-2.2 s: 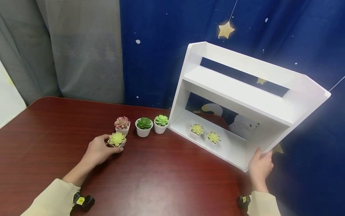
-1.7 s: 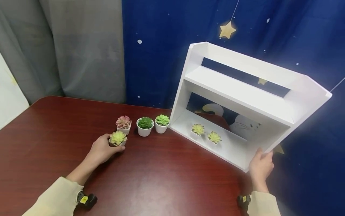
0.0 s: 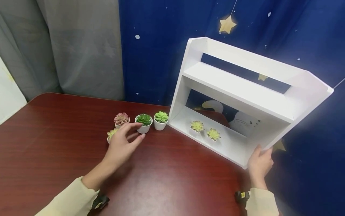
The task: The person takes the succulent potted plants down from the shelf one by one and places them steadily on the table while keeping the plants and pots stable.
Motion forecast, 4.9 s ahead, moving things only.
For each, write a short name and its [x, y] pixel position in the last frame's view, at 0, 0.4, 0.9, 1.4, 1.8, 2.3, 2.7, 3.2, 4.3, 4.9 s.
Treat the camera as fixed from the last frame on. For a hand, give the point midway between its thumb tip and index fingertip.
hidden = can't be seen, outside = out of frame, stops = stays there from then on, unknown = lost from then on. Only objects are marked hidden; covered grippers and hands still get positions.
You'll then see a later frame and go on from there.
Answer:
yellow-green succulent in white pot: [197, 128] [197, 128] [197, 128] [197, 128] [197, 128] [197, 128] [197, 128] [196, 127] [195, 130] [186, 129]
left hand: [140, 131] [158, 130] [170, 126] [180, 127] [184, 129] [189, 129] [192, 130] [192, 129] [190, 132] [182, 130]

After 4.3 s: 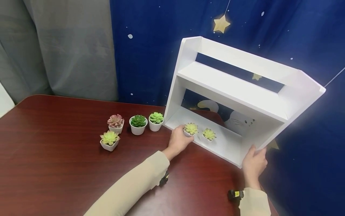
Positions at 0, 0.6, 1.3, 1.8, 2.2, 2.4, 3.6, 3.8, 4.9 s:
yellow-green succulent in white pot: [190, 130] [181, 129] [168, 138] [157, 139] [149, 139] [145, 140] [138, 143] stops
left hand: [186, 132] [177, 131] [164, 139] [152, 140] [145, 141] [141, 142] [132, 143] [133, 142] [178, 140]

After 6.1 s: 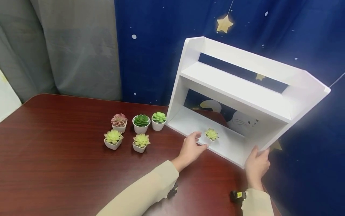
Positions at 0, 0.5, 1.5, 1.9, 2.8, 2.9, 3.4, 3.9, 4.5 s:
yellow-green succulent in white pot: [211, 136] [211, 136] [211, 135] [210, 136] [196, 135] [194, 136] [185, 139] [175, 142] [169, 144]
left hand: [202, 139] [203, 138] [207, 137] [206, 139] [192, 137] [190, 137] [182, 139] [170, 142] [164, 145]

